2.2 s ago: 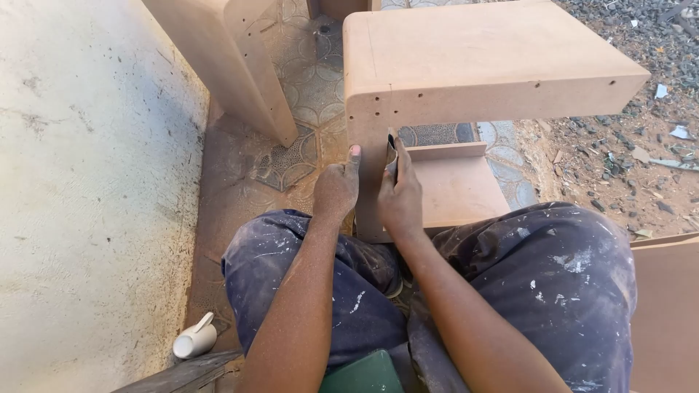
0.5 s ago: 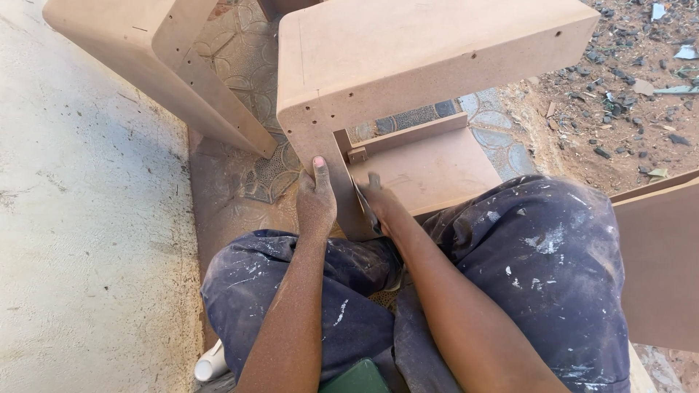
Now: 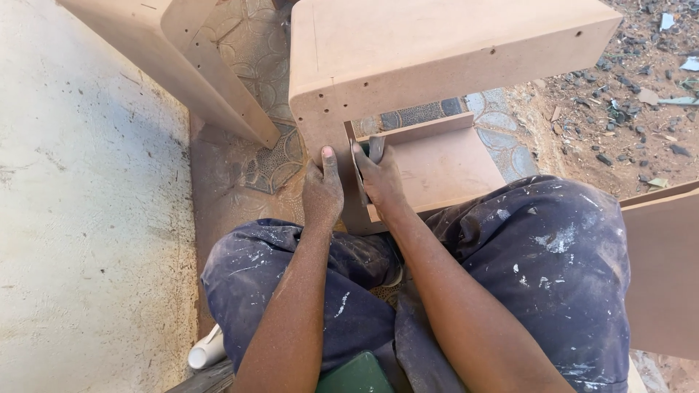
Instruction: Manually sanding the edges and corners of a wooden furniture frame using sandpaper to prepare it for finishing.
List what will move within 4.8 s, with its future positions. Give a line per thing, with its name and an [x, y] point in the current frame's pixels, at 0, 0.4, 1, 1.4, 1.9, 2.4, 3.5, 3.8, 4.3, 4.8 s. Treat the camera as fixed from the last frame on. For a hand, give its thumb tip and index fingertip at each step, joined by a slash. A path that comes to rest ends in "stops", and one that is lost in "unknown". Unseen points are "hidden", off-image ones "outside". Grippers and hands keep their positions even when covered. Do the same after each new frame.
folded teal-backed sandpaper: [367, 153] [373, 158] [368, 150] [366, 150] [365, 137] [365, 139] [360, 149] [361, 141] [359, 147] [362, 153]
left hand: [324, 151]/[321, 162] [330, 153]/[336, 181] [334, 154]/[338, 182] [332, 154]/[335, 184] [333, 154]/[337, 186] [331, 152]/[336, 185] [326, 154]/[332, 179] stops
right hand: [354, 153]/[364, 159] [355, 156]/[371, 155] [346, 155]/[374, 140] [344, 154]/[373, 138] [342, 137]/[371, 125] [362, 152]/[369, 124] [365, 139]/[352, 128] [354, 148]/[355, 118] [361, 158]/[350, 134] [361, 164]/[351, 144]

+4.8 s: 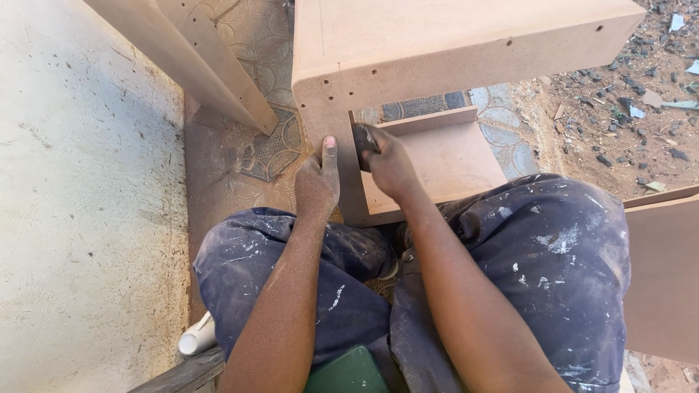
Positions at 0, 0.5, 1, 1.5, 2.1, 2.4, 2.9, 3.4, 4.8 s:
folded teal-backed sandpaper: [364, 144] [365, 145] [363, 133] [358, 139] [367, 161] [366, 157] [369, 180] [371, 162] [375, 162]
left hand: [329, 140]/[333, 170] [331, 140]/[333, 169] [339, 139]/[334, 169] [340, 139]/[335, 169] [340, 132]/[335, 163] [338, 136]/[330, 165] [338, 135]/[310, 143] [334, 128]/[304, 126] [338, 128]/[330, 138]
right hand: [362, 155]/[353, 134] [370, 164]/[361, 135] [363, 150]/[360, 112] [356, 157]/[356, 118] [360, 149]/[358, 139] [377, 125]/[362, 141] [360, 140]/[367, 149] [363, 146]/[363, 152] [353, 152]/[379, 145]

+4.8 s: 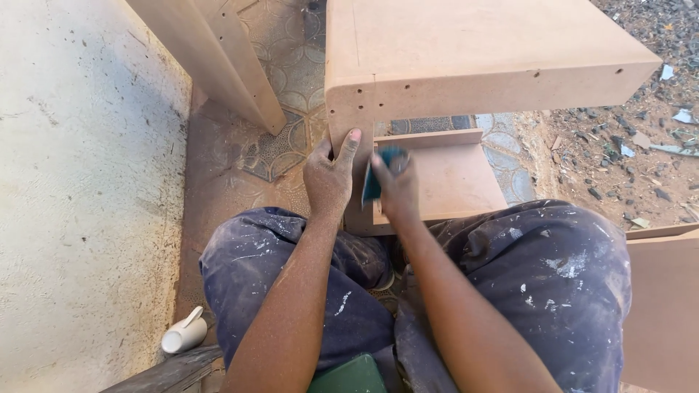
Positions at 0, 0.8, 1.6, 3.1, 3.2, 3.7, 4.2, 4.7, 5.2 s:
folded teal-backed sandpaper: [383, 169] [383, 168] [363, 227] [374, 218] [378, 206] [385, 180] [394, 166] [390, 170] [379, 160]
left hand: [359, 132]/[345, 141] [365, 137]/[342, 140] [354, 191]/[336, 183] [370, 178]/[338, 164] [382, 168]/[331, 150] [372, 160]/[313, 128] [374, 160]/[322, 130] [386, 150]/[328, 130] [372, 170]/[325, 133]
right hand: [365, 157]/[388, 152] [372, 151]/[398, 157] [371, 204]/[388, 216] [375, 191]/[381, 197] [379, 183]/[396, 188] [386, 168]/[393, 166] [390, 154]/[393, 144] [376, 158]/[382, 152] [377, 148]/[406, 159]

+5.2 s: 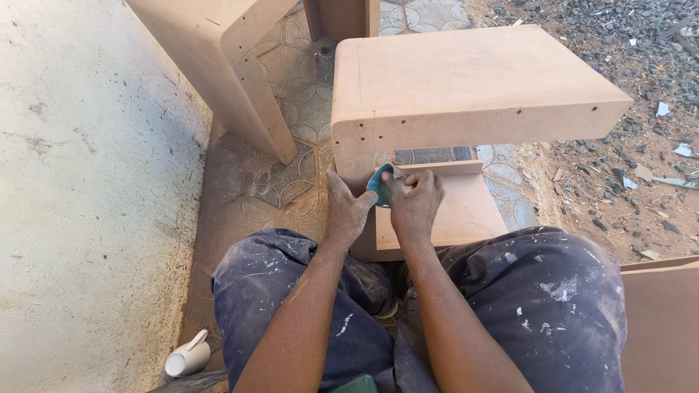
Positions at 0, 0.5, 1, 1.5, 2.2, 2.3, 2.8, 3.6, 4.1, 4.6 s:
folded teal-backed sandpaper: [383, 186] [395, 182] [408, 184] [412, 185] [390, 170] [398, 164] [388, 178] [406, 169] [405, 182] [403, 176]
left hand: [377, 194]/[336, 161] [383, 202]/[335, 163] [382, 189]/[338, 156] [360, 166]/[353, 178] [358, 165]/[350, 173] [359, 167]/[351, 173] [361, 169]/[352, 176] stops
right hand: [382, 175]/[409, 186] [395, 181]/[393, 177] [387, 177]/[390, 151] [387, 190]/[377, 157] [383, 187]/[379, 165] [386, 179]/[382, 156] [376, 194]/[376, 172] [387, 179]/[383, 147] [379, 189]/[377, 164] [380, 183]/[382, 147]

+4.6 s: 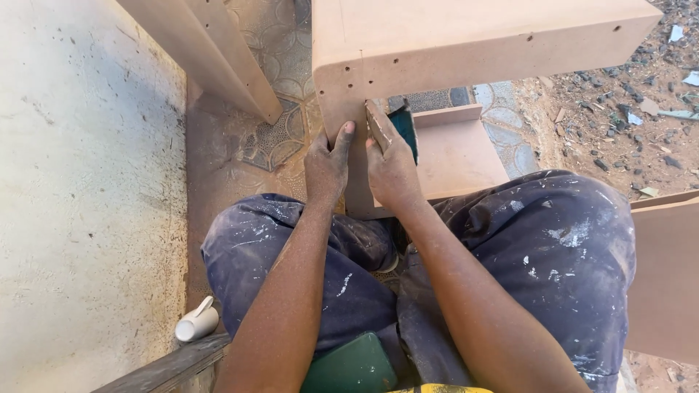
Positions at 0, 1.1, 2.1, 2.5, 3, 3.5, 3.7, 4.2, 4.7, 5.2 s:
folded teal-backed sandpaper: [396, 130] [395, 143] [390, 174] [389, 149] [378, 172] [394, 154] [391, 139] [390, 159] [389, 128] [391, 152]
left hand: [352, 126]/[343, 140] [350, 127]/[337, 131] [350, 124]/[337, 126] [352, 124]/[333, 122] [350, 121]/[330, 123] [349, 126]/[337, 131] [352, 127]/[339, 131] [350, 125]/[338, 135] [347, 127]/[336, 139] [352, 132]/[335, 140]
right hand: [371, 139]/[370, 97] [377, 164]/[372, 117] [377, 190]/[356, 154] [373, 162]/[363, 133] [367, 164]/[353, 160] [382, 178]/[365, 133] [377, 176]/[370, 118] [377, 186]/[371, 135] [373, 164]/[370, 106] [365, 172]/[369, 121]

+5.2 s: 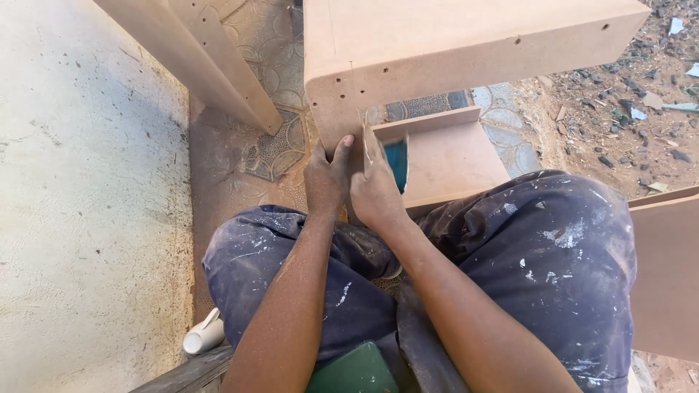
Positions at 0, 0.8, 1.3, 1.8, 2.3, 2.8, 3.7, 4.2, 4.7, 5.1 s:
folded teal-backed sandpaper: [390, 158] [395, 190] [398, 172] [392, 161] [383, 137] [380, 139] [416, 165] [424, 157] [419, 156] [417, 154]
left hand: [350, 141]/[335, 149] [363, 154]/[344, 149] [365, 156]/[344, 153] [365, 156]/[342, 152] [363, 154]/[342, 151] [362, 156]/[339, 153] [387, 184]/[375, 185] [370, 187]/[360, 162] [365, 203]/[362, 185] [357, 188]/[358, 155]
right hand: [365, 179]/[366, 128] [372, 191]/[366, 172] [379, 177]/[369, 148] [374, 169]/[367, 133] [371, 160]/[364, 127] [365, 163]/[365, 132] [417, 185]/[389, 170] [409, 168]/[397, 159] [411, 172]/[392, 160] [413, 173]/[391, 158]

